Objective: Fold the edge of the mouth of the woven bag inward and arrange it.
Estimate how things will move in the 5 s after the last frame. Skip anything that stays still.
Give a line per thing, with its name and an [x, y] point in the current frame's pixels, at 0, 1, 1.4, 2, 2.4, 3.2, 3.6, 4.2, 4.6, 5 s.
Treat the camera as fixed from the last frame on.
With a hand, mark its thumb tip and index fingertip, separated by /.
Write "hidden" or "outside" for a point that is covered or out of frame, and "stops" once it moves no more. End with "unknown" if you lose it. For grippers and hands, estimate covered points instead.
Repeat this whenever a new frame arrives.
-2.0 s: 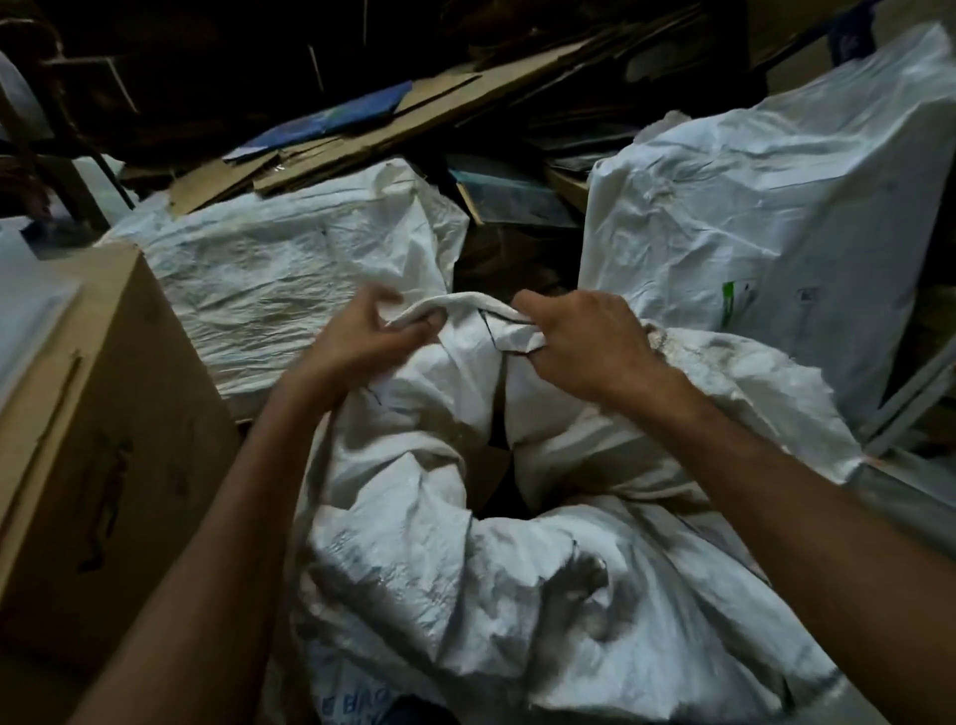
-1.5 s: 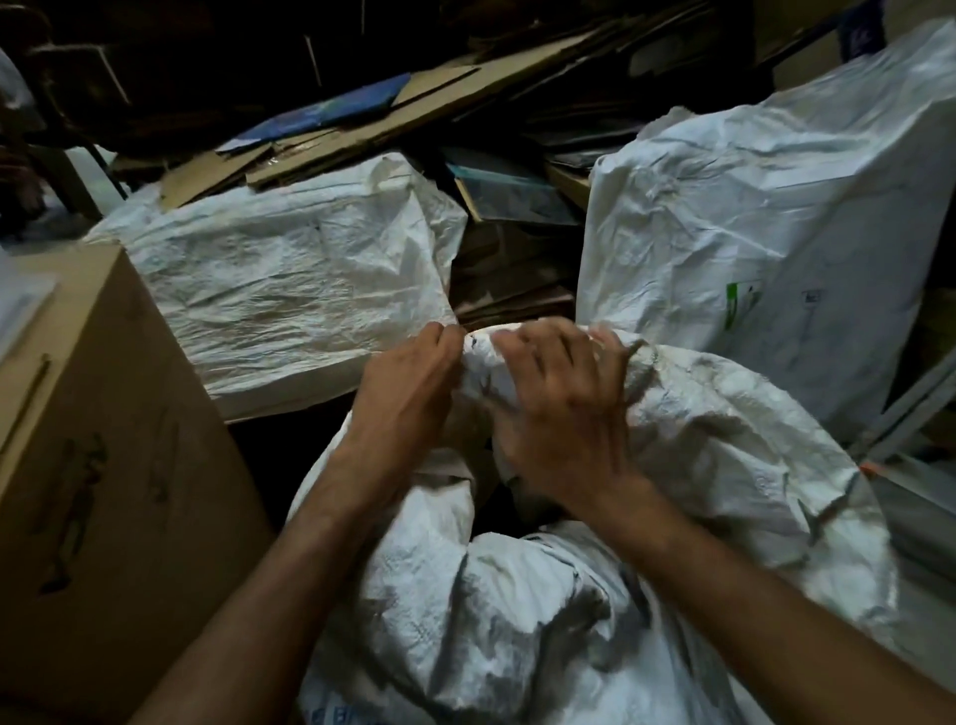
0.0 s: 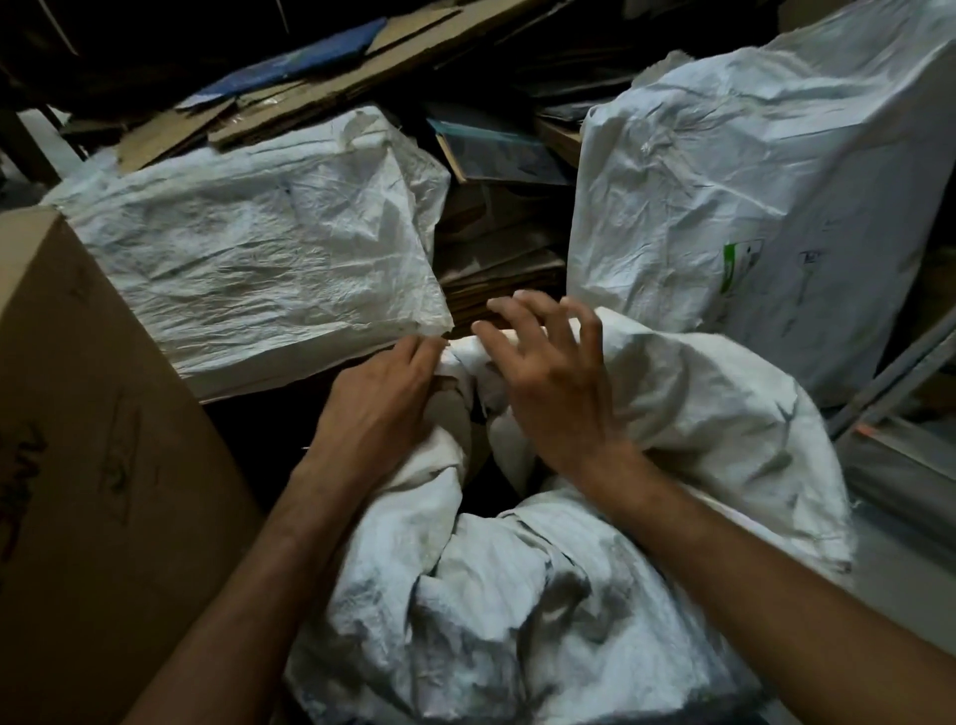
white woven sack: [560, 531] [543, 556] [560, 555] [581, 543] [538, 550] [517, 542] [518, 530] [522, 547] [513, 568] [528, 590]
left hand: [425, 401]/[435, 341] [433, 403]/[450, 378] [448, 405]/[464, 379] [510, 376]/[522, 349] [493, 355]/[490, 372] [539, 354]/[524, 348] [555, 383]/[586, 324] [573, 541]/[580, 482] [513, 563]/[534, 509] [562, 563]/[542, 496]
right hand: [512, 353]/[494, 336] [546, 410]/[511, 362] [546, 397]/[533, 361] [533, 365]/[534, 366] [558, 438]/[574, 390] [592, 414]/[621, 392] [625, 393]/[641, 372] [623, 417]/[637, 342] [608, 516]/[587, 465] [594, 469]/[592, 429]

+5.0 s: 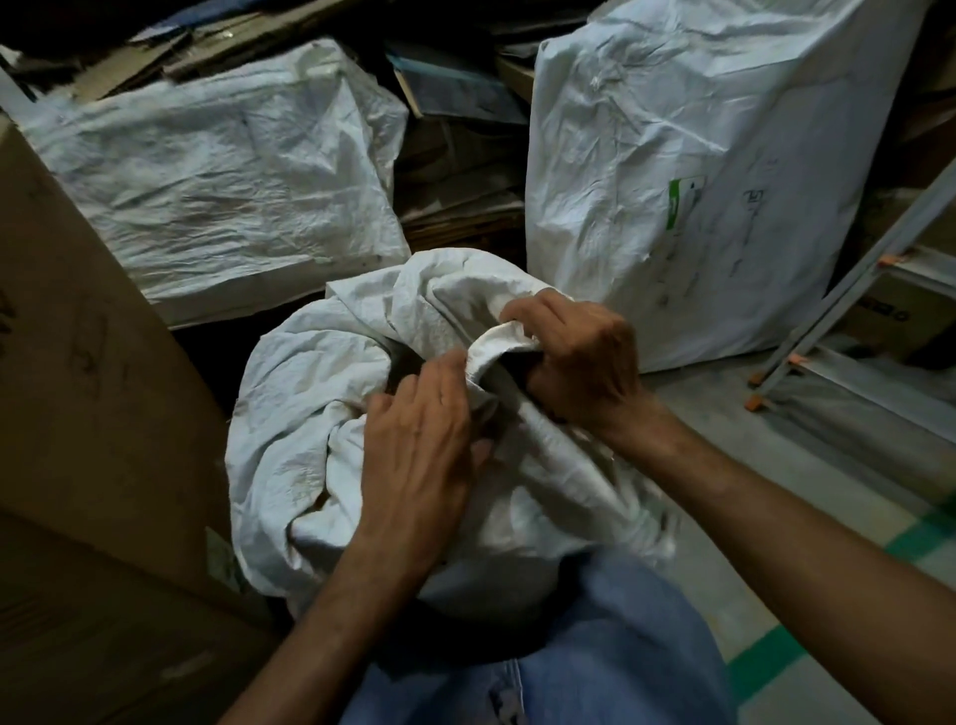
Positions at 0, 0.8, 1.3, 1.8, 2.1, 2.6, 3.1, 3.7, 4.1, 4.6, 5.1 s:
white woven sack: [445, 441] [436, 462] [435, 479] [449, 489] [447, 490] [459, 493] [455, 470] [440, 483] [457, 472] [451, 475] [451, 465]
left hand: [477, 423]/[459, 365] [513, 514]/[474, 455] [496, 512]/[473, 491] [409, 539]/[440, 487] [377, 523]/[402, 486] [372, 497]/[320, 459] [290, 437]/[307, 419] [336, 372]/[287, 338] [307, 381]/[316, 377] [368, 391]/[353, 319] [364, 345]/[369, 353]
right hand: [503, 341]/[503, 308] [553, 425]/[545, 428] [553, 454]/[536, 446] [546, 531]/[550, 494] [498, 524]/[448, 484] [499, 532]/[492, 535] [372, 453]/[328, 398] [345, 358]/[365, 363] [405, 403]/[370, 336] [397, 348]/[376, 338] [474, 368]/[435, 309]

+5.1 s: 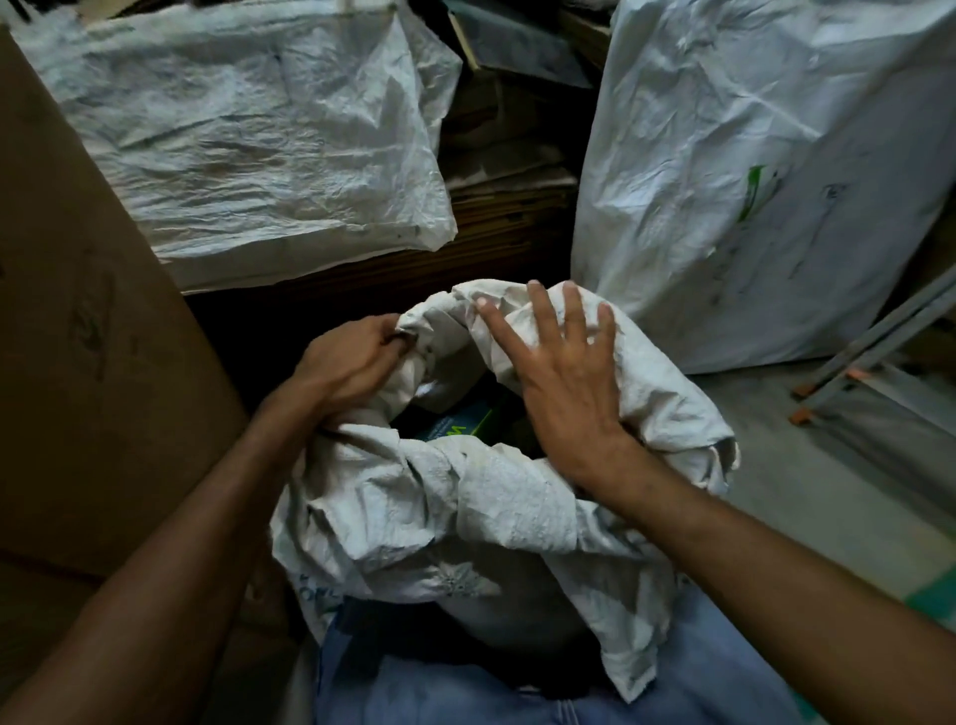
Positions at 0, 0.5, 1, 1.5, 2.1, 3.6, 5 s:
white woven sack: [508, 478] [518, 474] [515, 474] [507, 475] [505, 478] [546, 512] [511, 464]
left hand: [415, 332]/[417, 341] [525, 342]/[543, 263] [555, 272]/[527, 296] [576, 312]/[577, 308] [631, 366]/[616, 342] [493, 579]/[485, 562] [360, 387]/[282, 336]
right hand: [537, 367]/[502, 296] [566, 297]/[567, 270] [589, 332]/[607, 348] [589, 381]/[629, 310] [673, 408]/[659, 355] [564, 543]/[553, 523] [336, 351]/[323, 340]

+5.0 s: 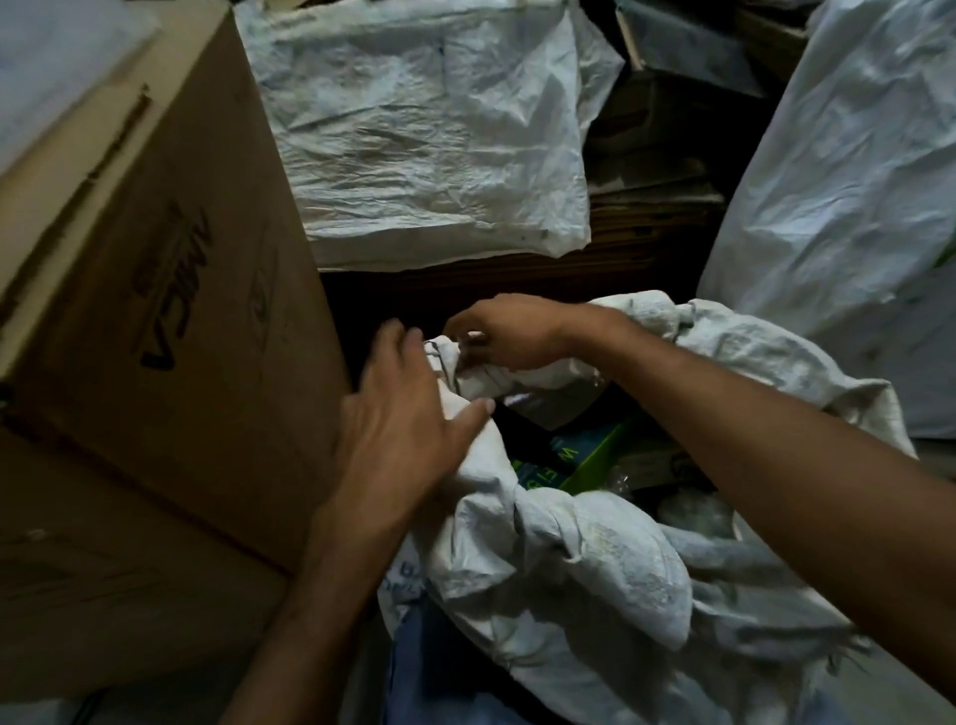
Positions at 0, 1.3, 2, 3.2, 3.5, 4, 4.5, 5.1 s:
white woven sack: [635, 508] [616, 492] [603, 489] [597, 468] [593, 465] [624, 469] [633, 489] [670, 550]
left hand: [491, 397]/[420, 330] [517, 332]/[502, 340] [581, 340]/[571, 317] [665, 351]/[662, 317] [712, 386]/[756, 335] [714, 363]/[719, 349] [764, 587]/[761, 512] [642, 634]/[672, 550]
right hand: [462, 351]/[448, 337] [587, 383]/[580, 312] [602, 340]/[624, 299] [730, 384]/[736, 365] [749, 389]/[757, 372] [749, 474]/[767, 408] [760, 498]/[765, 441] [779, 554]/[768, 571]

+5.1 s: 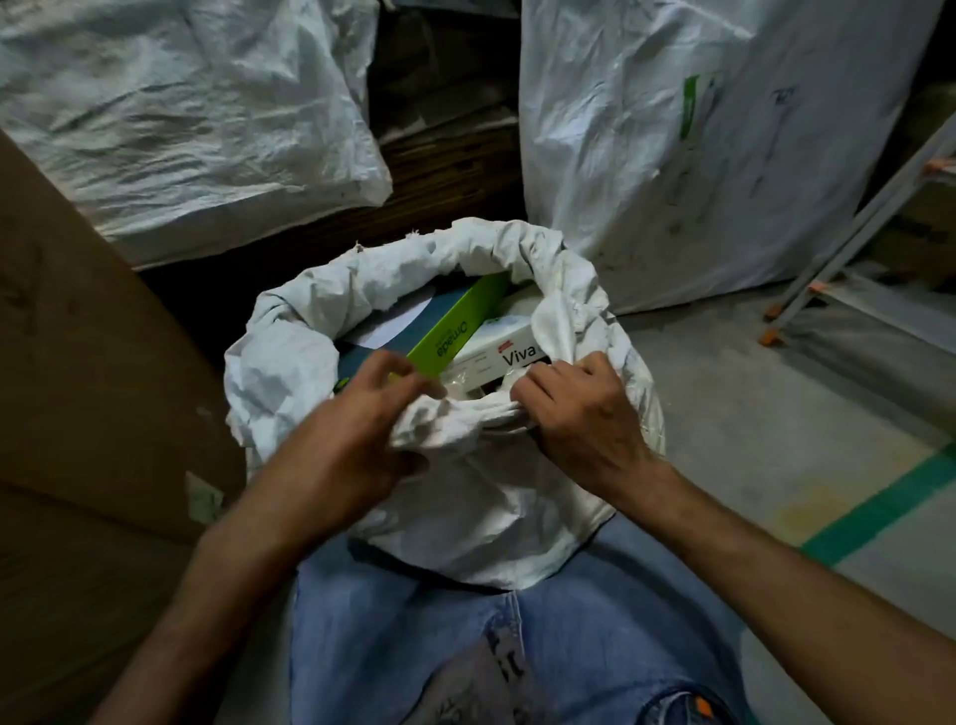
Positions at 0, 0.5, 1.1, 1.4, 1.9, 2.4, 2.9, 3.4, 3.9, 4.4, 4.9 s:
white woven sack: [445, 404] [426, 412] [424, 413] [430, 411] [435, 396] [428, 407] [427, 406] [419, 404] [430, 400] [435, 394] [440, 388]
left hand: [426, 470]/[436, 400] [340, 438]/[355, 447] [305, 467]/[332, 424] [327, 475]/[324, 450] [321, 409]/[270, 420] [228, 345]/[268, 378] [249, 373]/[266, 370] [278, 371]/[201, 338] [263, 373]/[270, 378] [295, 314]/[258, 294] [288, 288]/[284, 314]
right hand: [537, 384]/[533, 399] [428, 438]/[418, 376] [457, 461]/[436, 452] [366, 442]/[413, 429] [353, 524]/[349, 515] [307, 417]/[289, 393] [302, 367]/[244, 323] [265, 339]/[274, 325] [323, 323]/[264, 320] [291, 283]/[290, 263] [337, 273]/[337, 268]

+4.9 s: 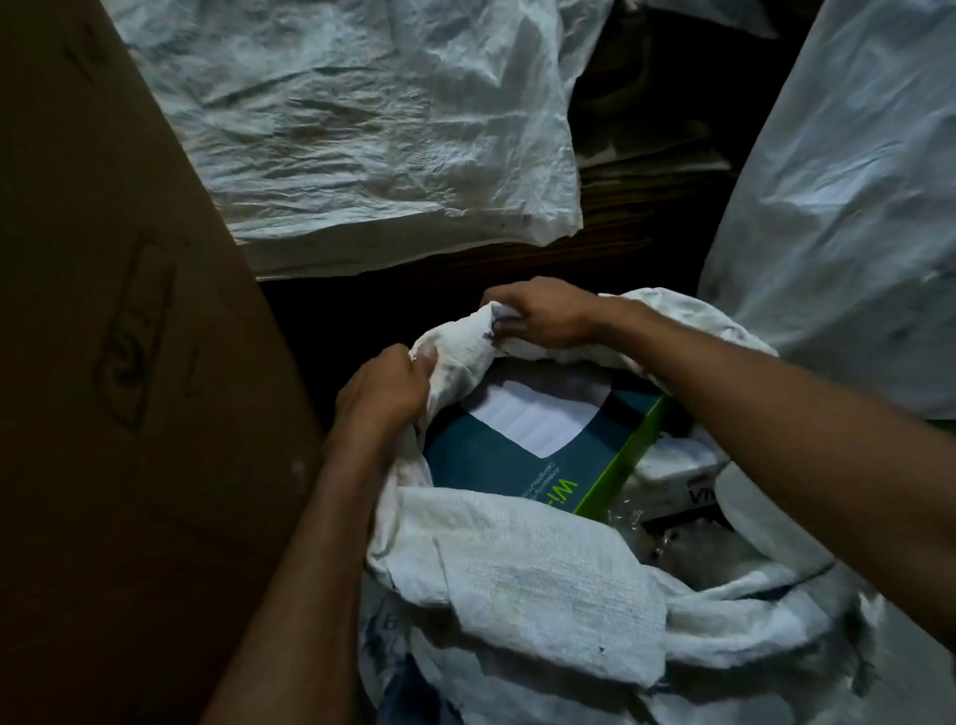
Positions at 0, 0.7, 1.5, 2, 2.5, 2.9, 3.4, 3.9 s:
white woven sack: [605, 523] [603, 506] [600, 513] [596, 503] [567, 498] [575, 490] [565, 504] [640, 585]
left hand: [437, 346]/[418, 370] [510, 349]/[492, 349] [551, 349]/[545, 316] [594, 311]/[562, 325] [649, 330]/[658, 294] [651, 326]/[642, 307] [805, 447]/[739, 393] [684, 622]/[688, 601]
right hand: [494, 334]/[492, 325] [558, 354]/[543, 299] [644, 329]/[638, 303] [638, 365]/[652, 311] [682, 306]/[694, 333] [706, 427]/[734, 358] [800, 429]/[793, 391] [760, 609]/[731, 540]

